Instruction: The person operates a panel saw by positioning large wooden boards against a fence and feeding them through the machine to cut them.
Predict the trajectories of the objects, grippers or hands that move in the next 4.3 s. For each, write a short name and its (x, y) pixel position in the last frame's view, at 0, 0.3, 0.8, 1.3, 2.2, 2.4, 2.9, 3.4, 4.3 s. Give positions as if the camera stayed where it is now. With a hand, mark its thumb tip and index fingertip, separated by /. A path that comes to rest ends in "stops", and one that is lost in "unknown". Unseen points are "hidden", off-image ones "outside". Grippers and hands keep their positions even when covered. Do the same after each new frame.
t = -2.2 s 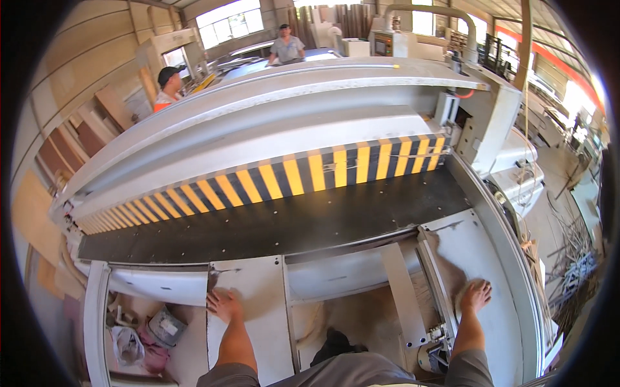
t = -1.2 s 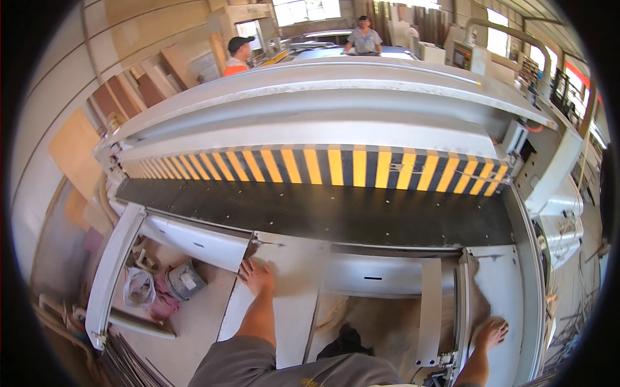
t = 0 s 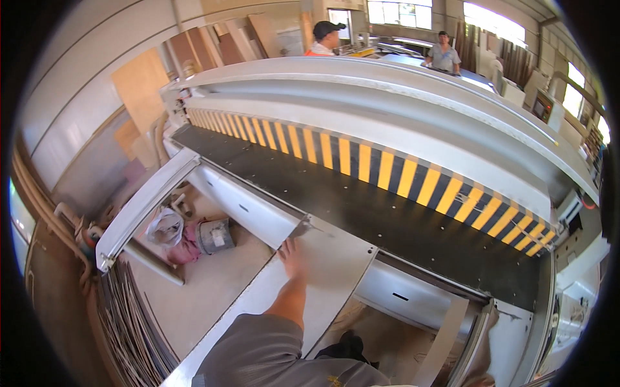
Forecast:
long thin offcut strip: hidden hidden hidden hidden hidden hidden hidden (432, 205) (456, 264)
left hand: (308, 249)/(293, 237) (310, 250)/(296, 238) (309, 249)/(295, 237) (311, 250)/(295, 239) (310, 246)/(295, 238) (313, 249)/(299, 239) (315, 251)/(302, 240) (364, 238)/(361, 225) (400, 260)/(403, 242)

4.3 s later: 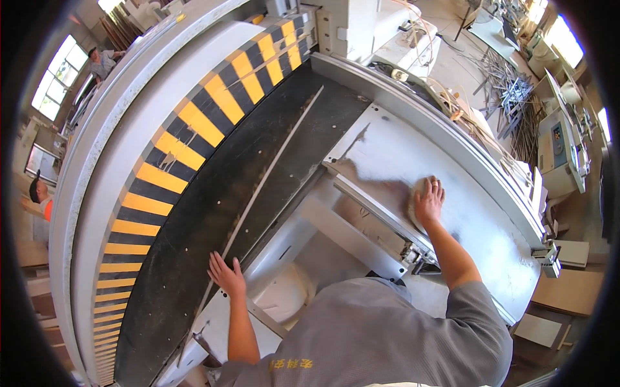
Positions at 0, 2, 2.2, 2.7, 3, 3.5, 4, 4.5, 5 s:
long thin offcut strip: (260, 189) (581, 122) hidden hidden hidden hidden hidden hidden hidden
chrome socket wrench: hidden hidden hidden hidden hidden (412, 81) (412, 81) (407, 86) (392, 61)
left hand: (234, 259)/(215, 252) (370, 239)/(367, 226) (374, 221)/(374, 209) (391, 198)/(387, 185) (395, 197)/(389, 185) (394, 91)/(394, 74) (396, 74)/(387, 73) (388, 83)/(388, 80) (375, 65)/(375, 61)
right hand: (418, 193)/(429, 178) (562, 151)/(557, 150) (506, 167)/(507, 168) (506, 169)/(503, 175) stops

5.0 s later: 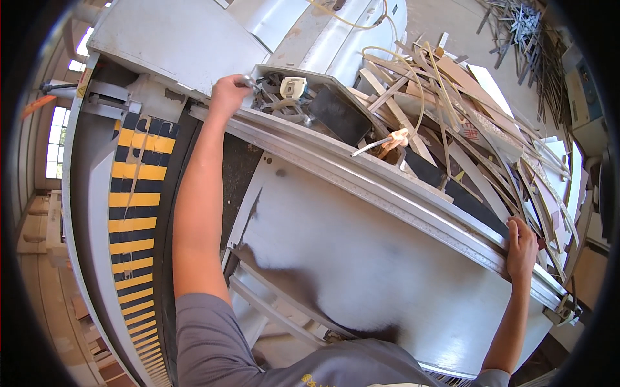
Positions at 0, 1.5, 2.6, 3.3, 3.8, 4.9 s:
black smartphone: (339, 114) (319, 103) (406, 212) (406, 212) (406, 212) (368, 206)
chrome socket wrench: (252, 84) hidden (271, 101) stops
small white rectangular piece: hidden hidden (360, 139) (360, 139) (335, 110) (326, 128)
left hand: (250, 91)/(251, 83) (296, 111)/(311, 94) (337, 154)/(338, 143) (337, 131)/(339, 123) (327, 115)/(329, 107) (332, 219)/(350, 176)

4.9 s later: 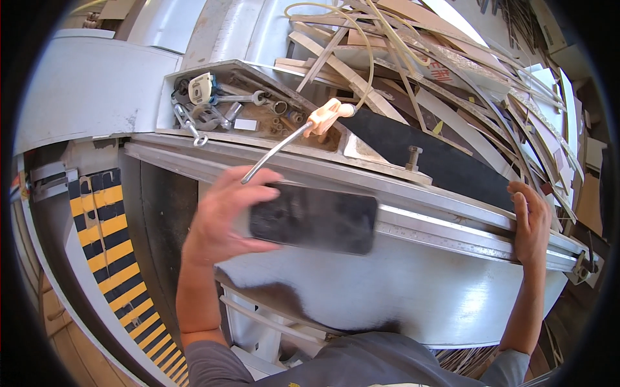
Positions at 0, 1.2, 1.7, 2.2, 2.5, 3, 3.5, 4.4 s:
black smartphone: (312, 218) (234, 129) (210, 124) hidden hidden hidden hidden hidden
left hand: (275, 242)/(272, 192) (212, 153)/(197, 125) (216, 143)/(177, 123) (264, 275)/(236, 263) (292, 345)/(285, 339) (280, 375)/(270, 379) (248, 369)/(242, 374) (242, 367)/(236, 371)
right hand: (520, 191)/(516, 188) (521, 190)/(516, 188) (521, 188)/(517, 185) (518, 175)/(517, 178) (513, 158)/(519, 143) (364, 307)/(363, 297) (292, 264)/(293, 251) (304, 267)/(314, 249)

